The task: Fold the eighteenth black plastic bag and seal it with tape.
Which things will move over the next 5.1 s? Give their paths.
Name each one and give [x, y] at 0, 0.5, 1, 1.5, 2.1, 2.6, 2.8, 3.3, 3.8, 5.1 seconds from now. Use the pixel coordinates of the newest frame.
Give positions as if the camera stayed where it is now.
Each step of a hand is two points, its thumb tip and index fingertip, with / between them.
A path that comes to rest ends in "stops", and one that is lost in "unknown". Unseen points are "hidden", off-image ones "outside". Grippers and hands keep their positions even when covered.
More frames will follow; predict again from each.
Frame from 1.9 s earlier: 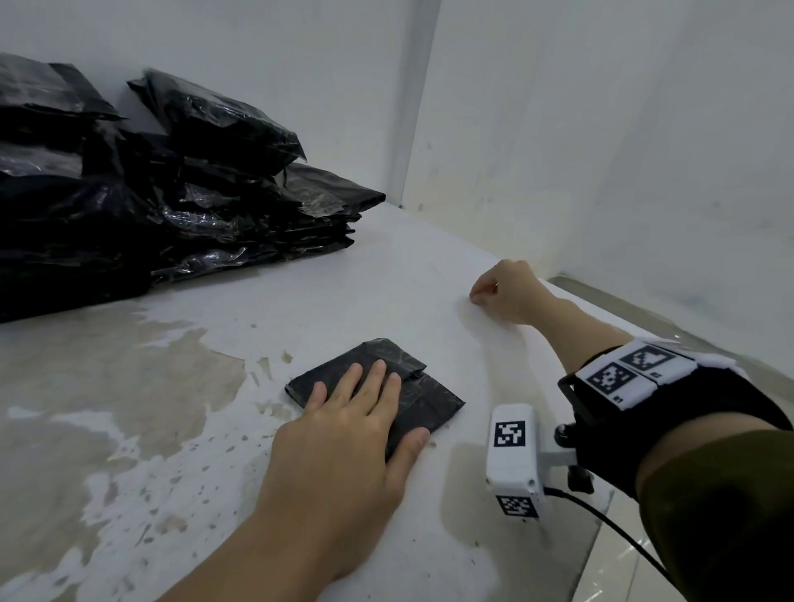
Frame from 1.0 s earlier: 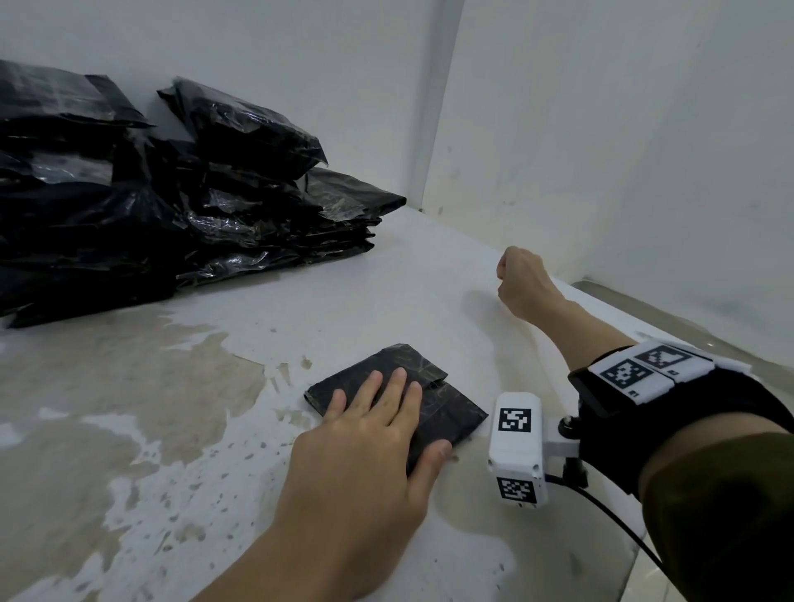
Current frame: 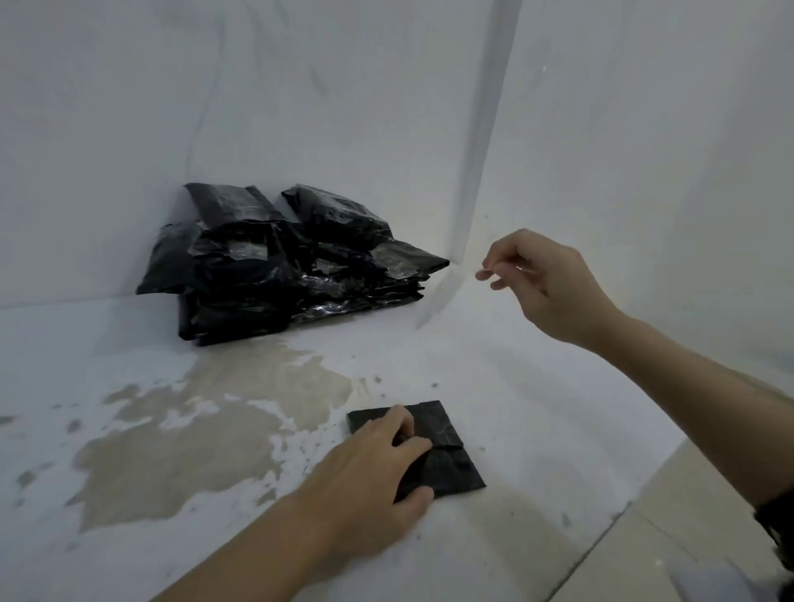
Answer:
small black plastic bag: [422, 449] [399, 475] [401, 475] [401, 475] [397, 475] [395, 471] [396, 470] [385, 471] [395, 469] [388, 472]
clear tape strip: [444, 295] [395, 365] [393, 401] [397, 443] [396, 456] [394, 461] [396, 460] [386, 452] [398, 459] [388, 463]
left hand: [439, 480]/[437, 434] [346, 386]/[372, 419] [350, 415]/[370, 427] [347, 427]/[353, 443] [338, 445]/[319, 481] [356, 440]/[346, 410] [359, 452]/[376, 433] [379, 452]/[353, 447] [375, 448]/[348, 455] [349, 459]/[350, 449]
right hand: [502, 264]/[491, 270] [457, 323]/[443, 327] [458, 378]/[446, 382] [455, 456]/[446, 463] [454, 460]/[449, 469] [455, 473]/[440, 478] [461, 466]/[417, 451] [386, 435]/[432, 461] [445, 452]/[431, 456] [443, 466]/[429, 481]

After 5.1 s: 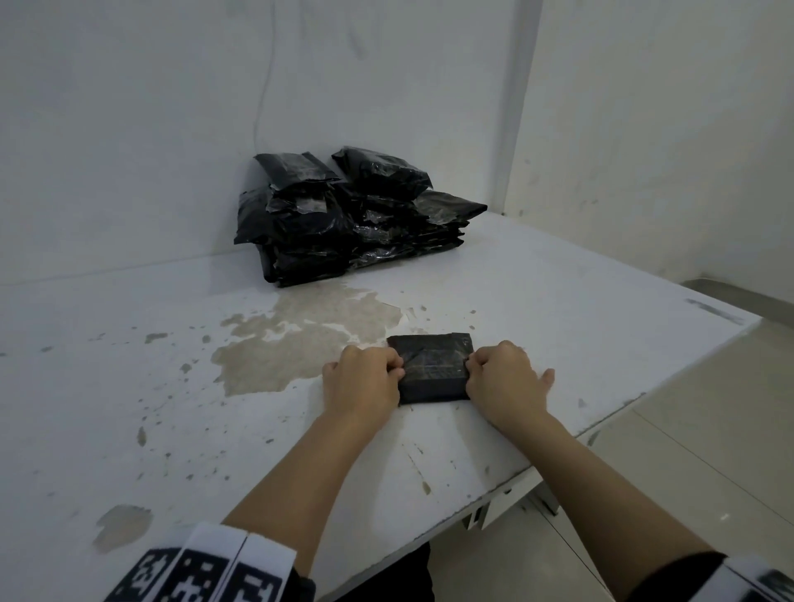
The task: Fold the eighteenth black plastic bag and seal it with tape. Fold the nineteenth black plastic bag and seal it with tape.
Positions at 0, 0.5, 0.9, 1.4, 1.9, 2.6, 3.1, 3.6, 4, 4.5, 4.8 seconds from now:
small black plastic bag: [433, 367] [424, 359] hidden hidden hidden hidden hidden [295, 156] stops
larger black plastic bag: hidden outside outside outside outside hidden hidden hidden [316, 371] [475, 386] [499, 395]
left hand: [402, 358]/[403, 354] [404, 392]/[401, 365] unknown
right hand: [478, 367]/[467, 378] [431, 358]/[439, 351] unknown

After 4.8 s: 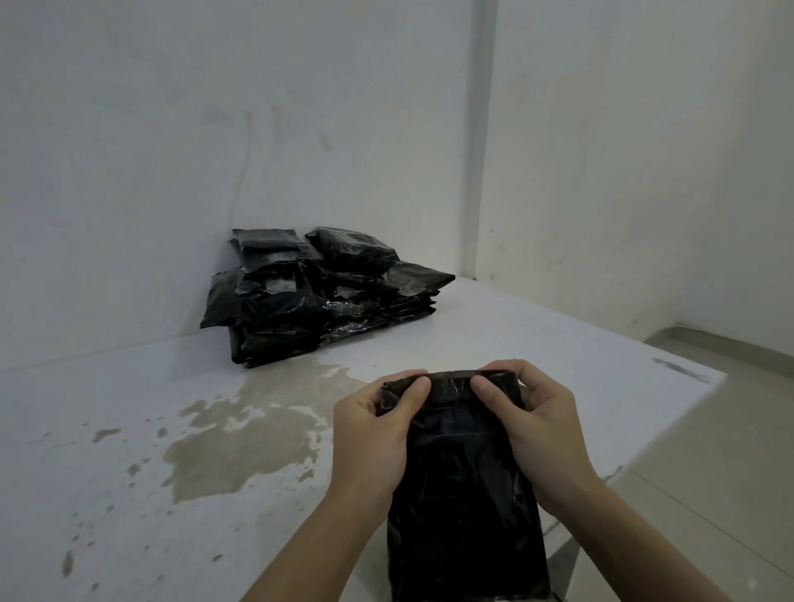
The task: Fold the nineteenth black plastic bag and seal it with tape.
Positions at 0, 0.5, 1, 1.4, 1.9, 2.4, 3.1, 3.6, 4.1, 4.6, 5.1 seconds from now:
larger black plastic bag: [464, 487] [464, 480] [461, 480] [444, 476] [442, 469] [435, 482] [440, 495] stops
left hand: [431, 381]/[436, 373] [421, 379]/[430, 370] [418, 373]/[430, 378] [407, 365]/[415, 369] [398, 368]/[402, 368] [391, 405]/[391, 403] [391, 454]/[392, 457] [385, 456]/[393, 462] [362, 467]/[384, 470] [412, 434]/[387, 448] [387, 440]/[394, 431]
right hand: [476, 380]/[474, 379] [477, 374]/[474, 371] [475, 369]/[469, 373] [471, 364]/[466, 368] [463, 376]/[462, 378] [450, 402]/[455, 401] [460, 444]/[464, 456] [487, 465]/[460, 459] [502, 472]/[476, 471] [435, 443]/[449, 434] [464, 447]/[451, 425]

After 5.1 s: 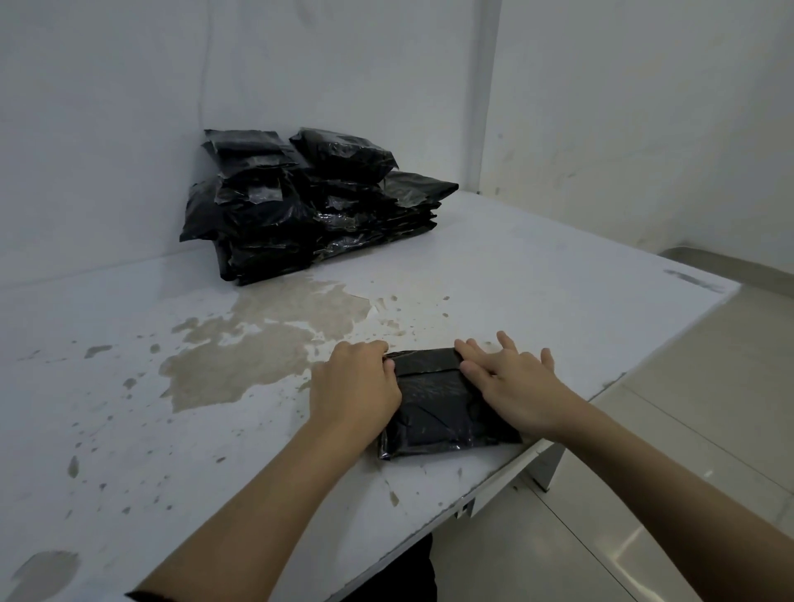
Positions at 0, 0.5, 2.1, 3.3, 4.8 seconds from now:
larger black plastic bag: [438, 402] [444, 409] [436, 335] [426, 383] [423, 388]
clear tape strip: hidden hidden hidden [470, 233] [405, 348]
left hand: [387, 352]/[394, 343] [467, 420]/[460, 340] [447, 317]/[412, 339] [420, 349]/[411, 330] [353, 341]/[352, 365]
right hand: [467, 356]/[453, 337] [471, 361]/[461, 344] [539, 202]/[534, 199] [474, 228]/[483, 238] [457, 330]/[452, 330]

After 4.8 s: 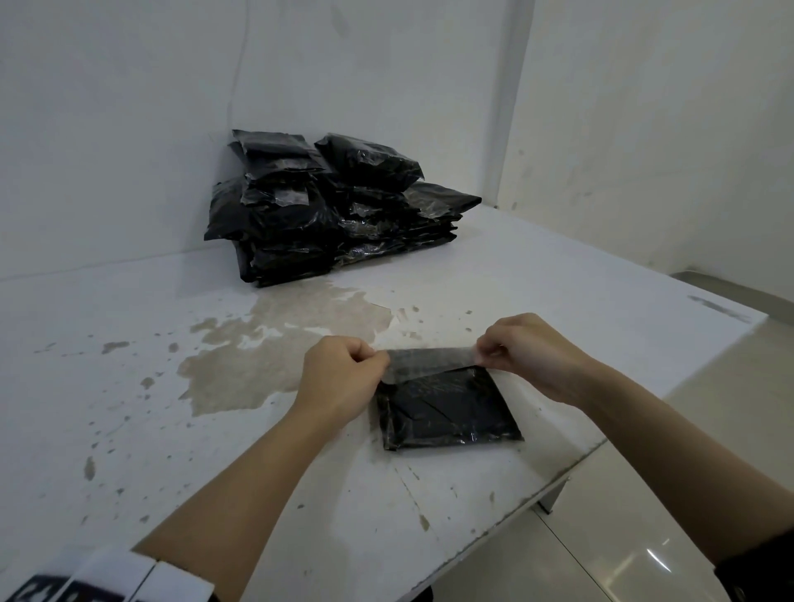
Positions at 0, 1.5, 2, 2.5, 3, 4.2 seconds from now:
left hand: [378, 352]/[375, 377] [408, 349]/[395, 356] [395, 367]/[385, 345] [391, 364]/[382, 366] [413, 336]/[381, 363] [418, 441]/[386, 361]
right hand: [484, 346]/[480, 347] [468, 353]/[491, 375] [418, 351]/[475, 360] [470, 338]/[486, 357] [463, 346]/[487, 377] [452, 372]/[491, 394]

